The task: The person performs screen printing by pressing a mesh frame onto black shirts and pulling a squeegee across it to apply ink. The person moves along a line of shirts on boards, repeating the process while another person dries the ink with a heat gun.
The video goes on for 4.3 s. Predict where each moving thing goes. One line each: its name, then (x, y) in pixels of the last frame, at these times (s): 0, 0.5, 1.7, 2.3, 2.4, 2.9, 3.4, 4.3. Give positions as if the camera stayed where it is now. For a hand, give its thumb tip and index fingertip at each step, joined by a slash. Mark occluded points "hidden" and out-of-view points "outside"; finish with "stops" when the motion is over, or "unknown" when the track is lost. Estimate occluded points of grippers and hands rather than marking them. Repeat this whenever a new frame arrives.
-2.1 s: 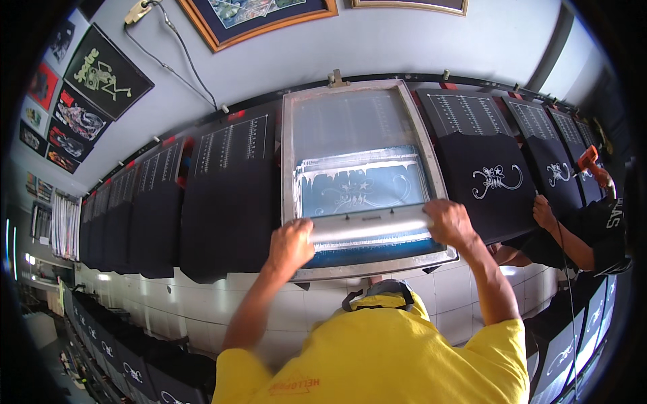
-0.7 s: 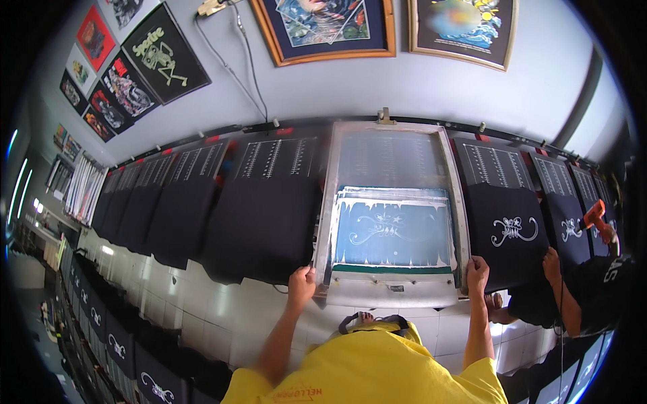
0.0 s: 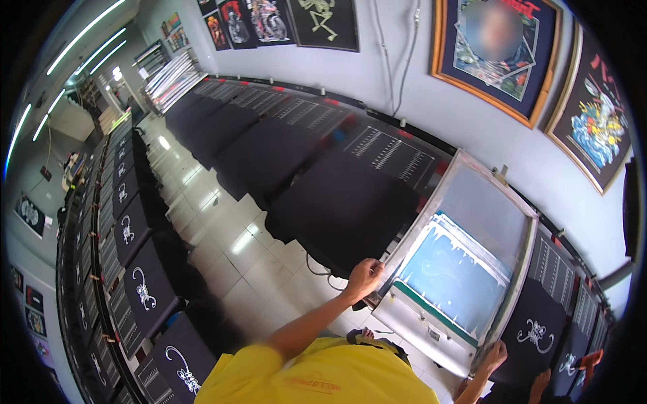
metal-framed mesh printing screen: (465, 252) (410, 220) (369, 188) (368, 186) (371, 186) (371, 188) (377, 187) (361, 186)
metal squeegee with green blade: (430, 331) (363, 299) (329, 254) (327, 254) (327, 254) (323, 251) (314, 250) (321, 246)
left hand: (382, 265)/(379, 266) (314, 231)/(314, 232) (288, 199)/(290, 201) (287, 201)/(284, 205) (287, 201)/(284, 204) (283, 195)/(281, 201) (278, 195)/(273, 203) (277, 247)/(276, 256)
right hand: (497, 342)/(494, 340) (451, 325)/(451, 321) (413, 277)/(414, 274) (408, 276)/(412, 274) (408, 275)/(411, 274) (404, 270)/(405, 269) (399, 272)/(403, 268) (321, 273)/(327, 252)

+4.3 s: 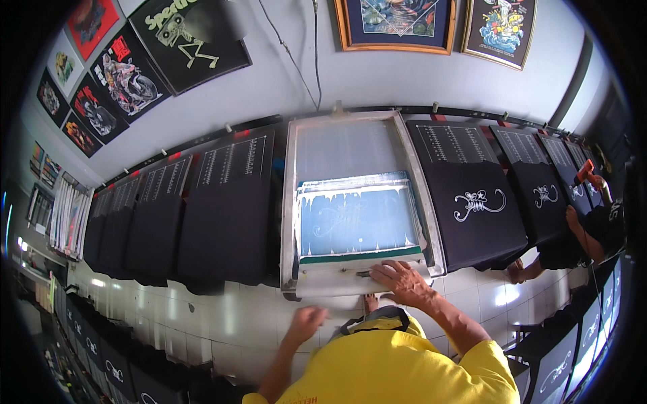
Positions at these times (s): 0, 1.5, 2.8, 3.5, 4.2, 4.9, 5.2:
metal squeegee with green blade: (361, 274) (360, 185) (360, 270) (363, 272) (364, 270) (362, 247) (360, 247)
left hand: (322, 309)/(326, 317) (365, 291)/(366, 306) (360, 301)/(363, 307) (279, 261)/(277, 268) (293, 270)/(285, 259) (304, 259)/(309, 248) (302, 256)/(306, 246)
right hand: (384, 294)/(374, 274) (374, 191)/(371, 180) (407, 256)/(414, 243) (441, 238)/(440, 236) (438, 245)/(440, 236) (418, 248)/(417, 240) (417, 246)/(417, 239)

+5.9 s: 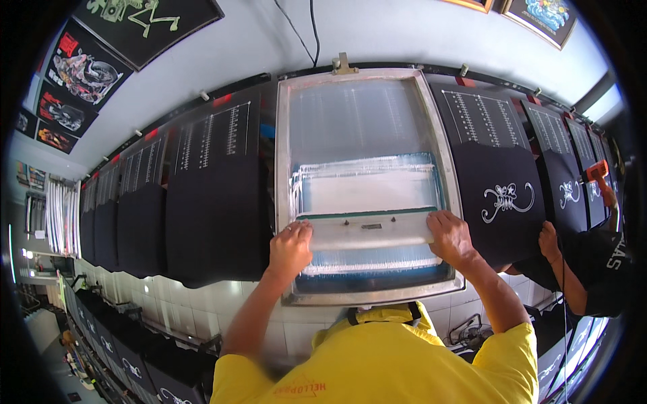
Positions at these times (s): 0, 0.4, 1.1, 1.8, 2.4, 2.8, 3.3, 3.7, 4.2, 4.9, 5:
metal squeegee with green blade: (370, 229) (363, 183) (372, 248) (369, 215) (361, 176) (370, 258) (372, 278) (371, 272) (370, 272) (380, 271) (374, 279)
left hand: (303, 236)/(309, 228) (297, 192)/(304, 184) (300, 258)/(307, 245) (302, 222)/(306, 213) (294, 191)/(301, 179) (299, 269)/(304, 259) (312, 298)/(316, 279) (284, 266)/(277, 255) (281, 264)/(278, 258) (279, 256)/(282, 258) (272, 262)/(277, 266)
right hand: (435, 234)/(431, 222) (428, 184)/(426, 177) (440, 246)/(437, 238) (433, 218)/(432, 208) (430, 175)/(427, 169) (441, 255)/(439, 251) (415, 298)/(429, 275) (465, 245)/(468, 237) (462, 238)/(460, 235) (466, 227)/(463, 223) (468, 235)/(465, 230)

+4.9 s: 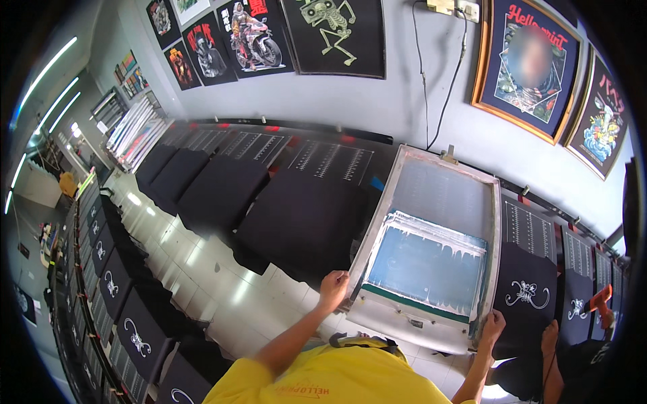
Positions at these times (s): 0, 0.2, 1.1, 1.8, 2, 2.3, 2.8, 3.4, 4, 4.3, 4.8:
metal-framed mesh printing screen: (435, 240) (433, 234) (317, 198) (316, 195) (317, 194) (317, 194) (317, 194) (318, 194) (316, 193) (313, 191) (303, 195)
metal squeegee with green blade: (412, 320) (406, 323) (292, 269) (293, 265) (292, 265) (293, 266) (294, 266) (289, 268) (287, 269) (289, 265) (284, 257)
left hand: (345, 271)/(344, 276) (339, 272)/(338, 279) (244, 228)/(246, 230) (247, 226)/(248, 228) (247, 225)/(248, 229) (249, 225)/(246, 231) (250, 226)/(250, 230) (247, 229)/(247, 227) (246, 229)/(246, 228) (247, 224)/(245, 227) (255, 271)/(257, 281)
right hand: (489, 310)/(487, 307) (489, 315)/(488, 311) (378, 271)/(380, 267) (376, 266)/(379, 263) (376, 266)/(379, 263) (378, 266)/(382, 264) (378, 264)/(380, 262) (373, 269)/(374, 265) (372, 269)/(373, 267) (374, 261)/(378, 257) (299, 280)/(295, 262)

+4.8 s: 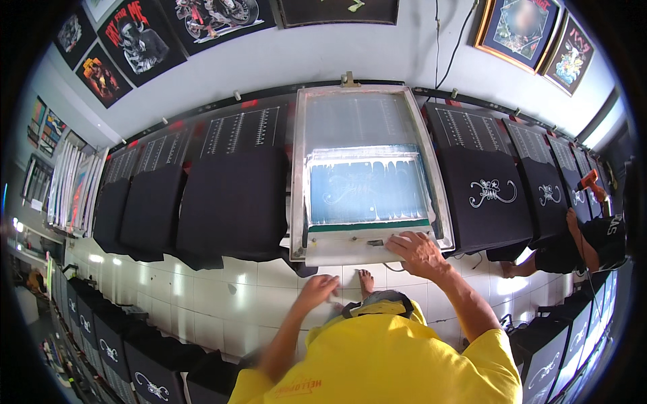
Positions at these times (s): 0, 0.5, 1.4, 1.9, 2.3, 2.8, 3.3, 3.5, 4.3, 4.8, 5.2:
metal squeegee with green blade: (371, 243) (373, 231) (364, 153) (364, 163) (369, 191) (377, 237) (374, 246) stops
left hand: (337, 277)/(340, 286) (357, 256)/(369, 266) (369, 262)/(369, 277) (370, 262)/(368, 278) (369, 261)/(367, 277) (368, 264)/(368, 276) (366, 266)/(365, 272) (365, 268)/(364, 272) (287, 237)/(285, 232) (286, 238)/(283, 235) (309, 252)/(305, 235)
right hand: (401, 259)/(392, 242) (397, 232)/(394, 223) (382, 157)/(379, 147) (383, 163)/(379, 156) (387, 188)/(384, 180) (397, 248)/(396, 236) (389, 266)/(391, 244) (389, 264)/(393, 243) (447, 219)/(445, 214) (448, 217)/(446, 213) (432, 246)/(434, 225)

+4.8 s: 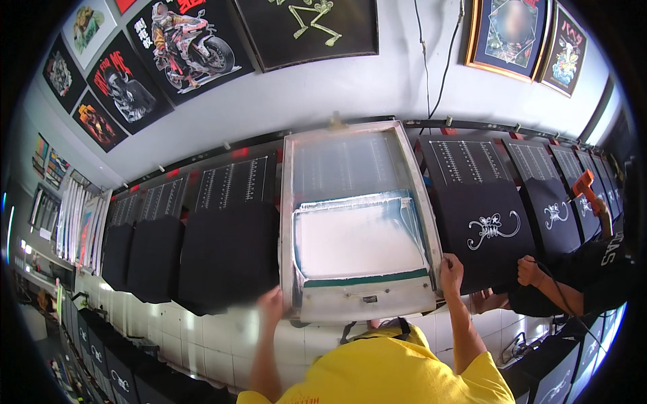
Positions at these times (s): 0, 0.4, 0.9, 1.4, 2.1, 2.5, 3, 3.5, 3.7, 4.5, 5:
metal squeegee with green blade: (368, 298) (366, 296) (370, 281) (365, 278) (361, 239) (357, 214) (363, 267) (364, 275) (362, 248) (358, 212) (364, 293)
left hand: (281, 292)/(278, 287) (299, 311)/(294, 294) (309, 296)/(315, 284) (305, 286)/(310, 279) (304, 247)/(310, 237) (303, 225)/(309, 217) (302, 274)/(307, 265) (306, 281)/(311, 273) (304, 254)/(309, 246) (299, 225)/(305, 218) (306, 304)/(311, 295)
right hand: (445, 260)/(443, 255) (426, 296)/(427, 274) (423, 288)/(418, 270) (421, 280)/(423, 272) (414, 239)/(414, 232) (409, 212)/(410, 208) (419, 265)/(418, 258) (422, 270)/(417, 263) (416, 249)/(414, 240) (416, 211)/(414, 207) (416, 296)/(417, 287)

